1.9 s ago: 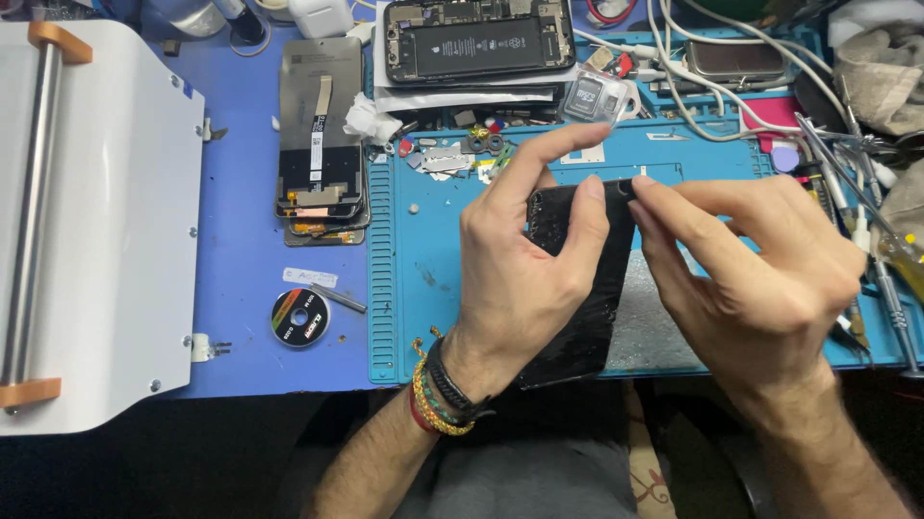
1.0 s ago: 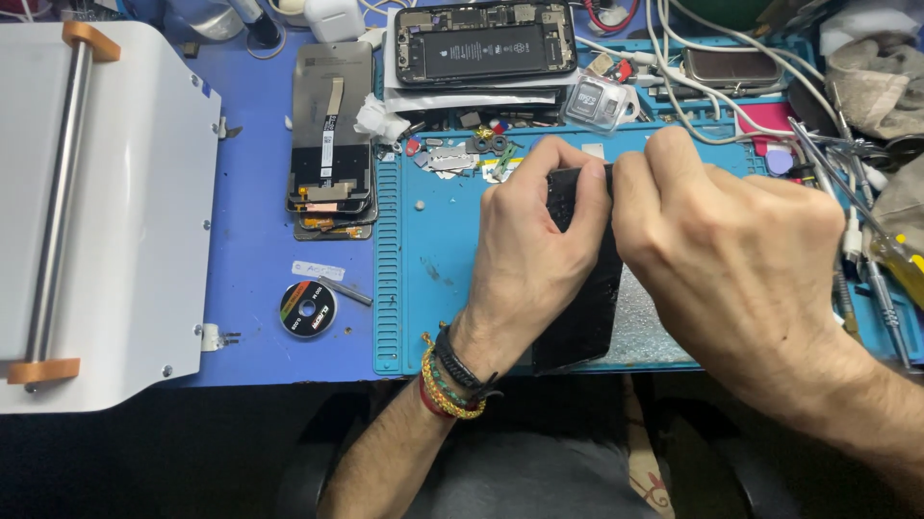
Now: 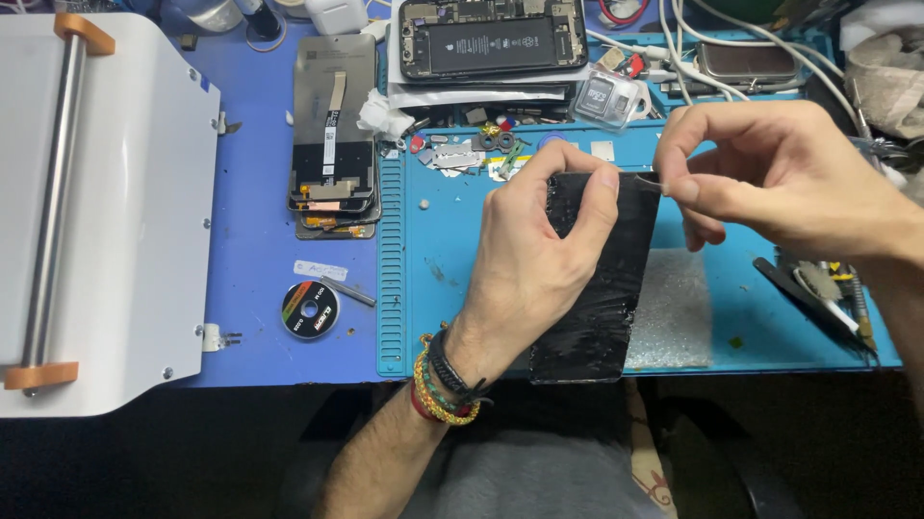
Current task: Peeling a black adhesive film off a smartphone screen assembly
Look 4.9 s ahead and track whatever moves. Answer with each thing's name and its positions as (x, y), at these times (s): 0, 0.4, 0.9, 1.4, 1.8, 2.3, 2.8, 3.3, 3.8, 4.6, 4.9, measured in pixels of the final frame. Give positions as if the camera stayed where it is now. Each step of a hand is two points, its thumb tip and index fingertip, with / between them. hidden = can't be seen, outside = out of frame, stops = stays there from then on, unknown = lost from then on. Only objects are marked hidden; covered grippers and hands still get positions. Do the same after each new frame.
smartphone screen assembly with black adhesive film: (592, 277) (587, 272) (590, 271) (586, 276) (585, 273) (591, 266) (580, 296) stops
left hand: (611, 173)/(607, 192) (603, 171)/(597, 190) (607, 173)/(601, 185) (598, 172)/(596, 190) (600, 170)/(598, 188) (599, 165)/(593, 177) (590, 188)/(590, 200) (594, 199)/(592, 214) (589, 195)/(588, 204) (600, 205)/(591, 210) (607, 204)/(597, 205)
right hand: (668, 187)/(674, 199) (666, 168)/(678, 177) (661, 161)/(655, 181) (646, 176)/(655, 196) (659, 175)/(652, 182) (621, 169)/(656, 170) (626, 195)/(656, 201) (641, 202)/(675, 207) (645, 196)/(684, 207) (618, 230)/(635, 202) (627, 201)/(633, 206)

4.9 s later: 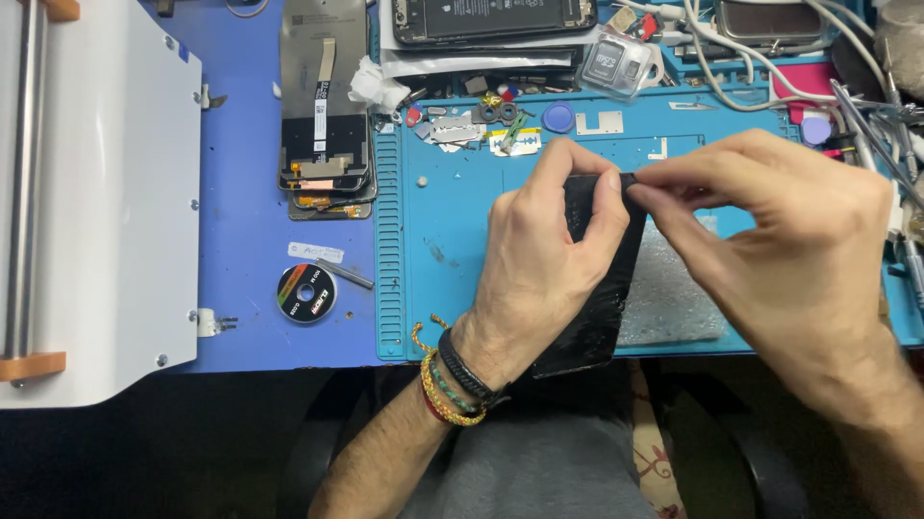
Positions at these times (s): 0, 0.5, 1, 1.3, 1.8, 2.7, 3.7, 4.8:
smartphone screen assembly with black adhesive film: (586, 274) (587, 274) (591, 276) (591, 276) (597, 275) (606, 273) (599, 260) (609, 263)
left hand: (614, 181)/(604, 182) (611, 181)/(601, 185) (607, 172)/(599, 183) (602, 171)/(599, 183) (607, 171)/(605, 190) (599, 168)/(602, 192) (601, 170)/(602, 182) (592, 163)/(598, 173)
right hand: (636, 177)/(643, 182) (637, 172)/(649, 188) (664, 182)/(664, 189) (677, 188)/(671, 191) (628, 191)/(674, 199) (652, 158)/(700, 173) (633, 201)/(652, 154) (652, 154)/(666, 159)

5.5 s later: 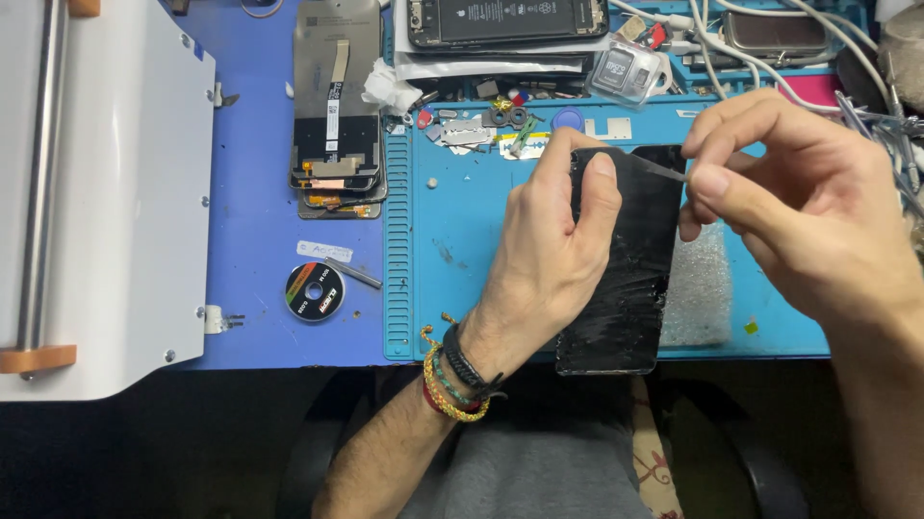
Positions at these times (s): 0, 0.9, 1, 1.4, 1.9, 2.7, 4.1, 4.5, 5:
smartphone screen assembly with black adhesive film: (616, 261) (616, 264) (614, 263) (610, 264) (616, 271) (622, 271) (603, 269) (619, 278) (619, 288)
left hand: (603, 162)/(605, 176) (613, 164)/(618, 173) (611, 164)/(613, 171) (610, 173)/(606, 178) (618, 175)/(614, 189) (618, 177)/(618, 182) (616, 176)/(616, 174) (612, 165)/(641, 145) (590, 170)/(646, 162)
right hand: (699, 179)/(701, 176) (664, 154)/(740, 159) (683, 156)/(770, 138) (645, 201)/(666, 141) (647, 178)/(664, 172) (674, 144)/(695, 139) (696, 184)/(690, 186) (704, 165)/(695, 171) (698, 169)/(691, 181)

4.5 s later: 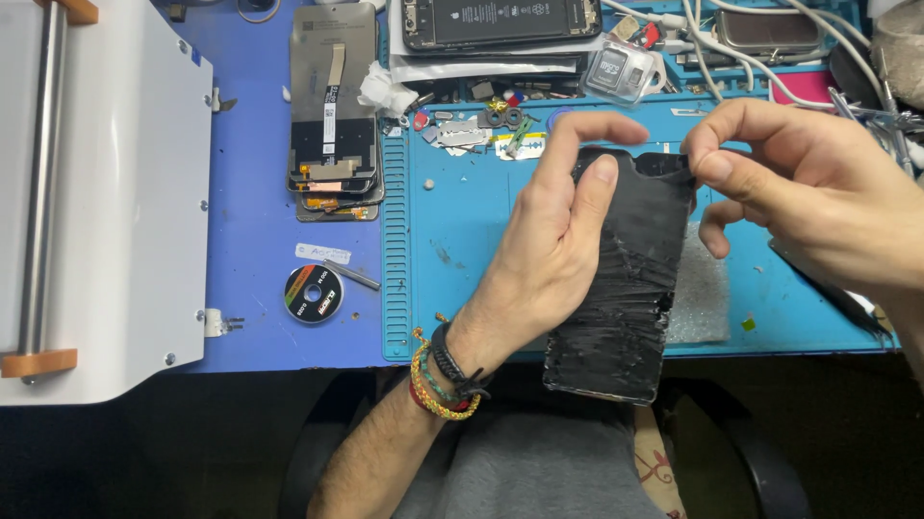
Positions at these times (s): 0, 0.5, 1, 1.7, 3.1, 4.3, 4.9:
smartphone screen assembly with black adhesive film: (616, 274) (617, 284) (617, 277) (614, 282) (619, 296) (638, 292) (615, 297)
left hand: (607, 161)/(636, 141) (586, 167)/(642, 158) (618, 163)/(640, 150) (634, 159)/(627, 185) (634, 176)/(617, 202) (657, 180)/(640, 208) (633, 180)/(631, 207)
right hand: (700, 161)/(691, 167) (694, 164)/(687, 176) (689, 158)/(677, 170) (687, 172)/(676, 182) (856, 404)/(868, 444) (761, 230)/(762, 223) (680, 193)/(701, 242)

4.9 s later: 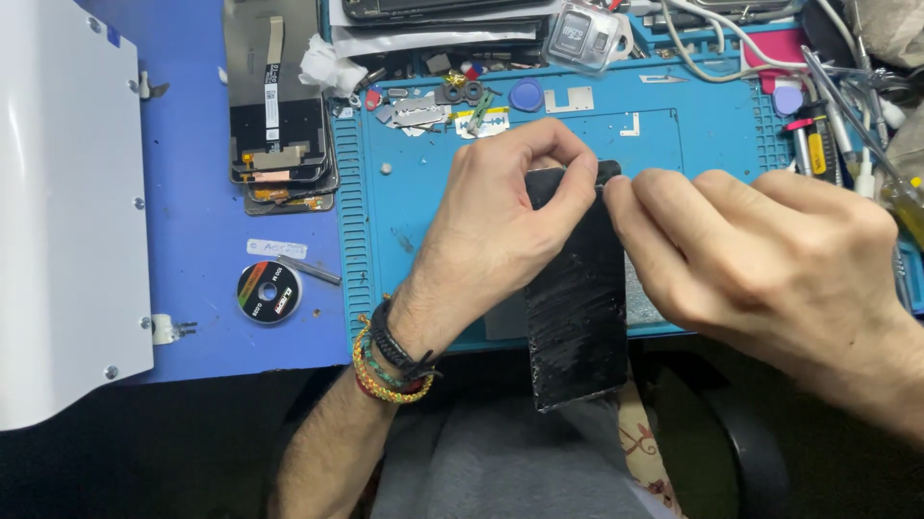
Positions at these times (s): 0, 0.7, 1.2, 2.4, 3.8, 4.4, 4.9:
smartphone screen assembly with black adhesive film: (576, 284) (562, 302) (558, 295) (569, 278) stops
left hand: (588, 157)/(588, 187) (596, 182)/(602, 199) (592, 177)/(595, 192) (588, 159)/(588, 175) (585, 168)/(586, 183) (580, 160)/(580, 177) (580, 159)/(581, 170)
right hand: (639, 169)/(664, 221) (643, 204)/(641, 216) (649, 203)/(656, 210) (614, 191)/(641, 163) (633, 180)/(627, 195) (596, 190)/(626, 177) (616, 190)/(660, 179)

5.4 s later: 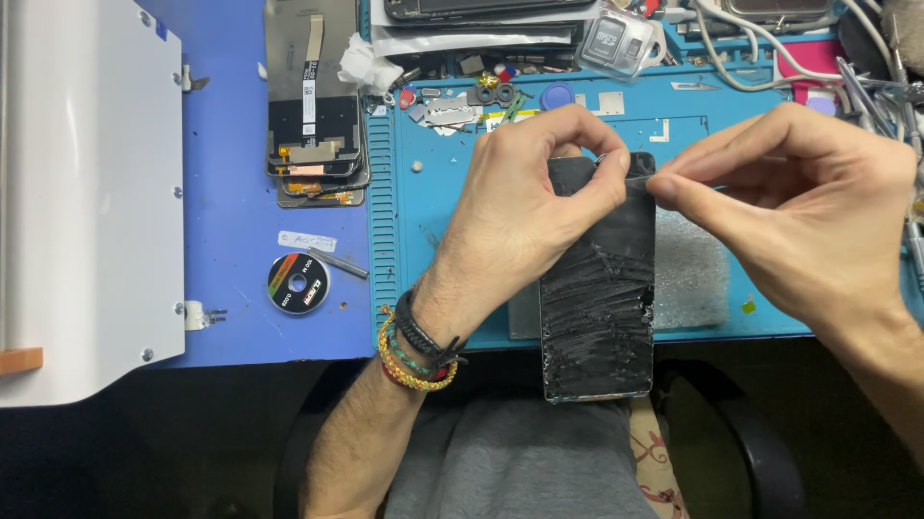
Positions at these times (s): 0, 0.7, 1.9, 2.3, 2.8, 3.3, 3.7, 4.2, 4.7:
smartphone screen assembly with black adhesive film: (598, 277) (638, 233) (615, 251) (608, 253) (597, 260) (587, 259) stops
left hand: (621, 159)/(619, 172) (540, 93)/(592, 90) (562, 173)/(627, 152) (560, 145)/(659, 147) (584, 154)/(635, 183) (586, 146)/(663, 200) (588, 145)/(670, 155) (589, 147)/(667, 172) (590, 148)/(666, 169)
right hand: (651, 182)/(692, 174) (697, 122)/(749, 134) (682, 144)/(713, 170) (684, 157)/(709, 179) (662, 159)/(690, 189) (682, 160)/(695, 180) (698, 173)/(704, 176) (709, 159)/(732, 170) (736, 125)/(755, 202)

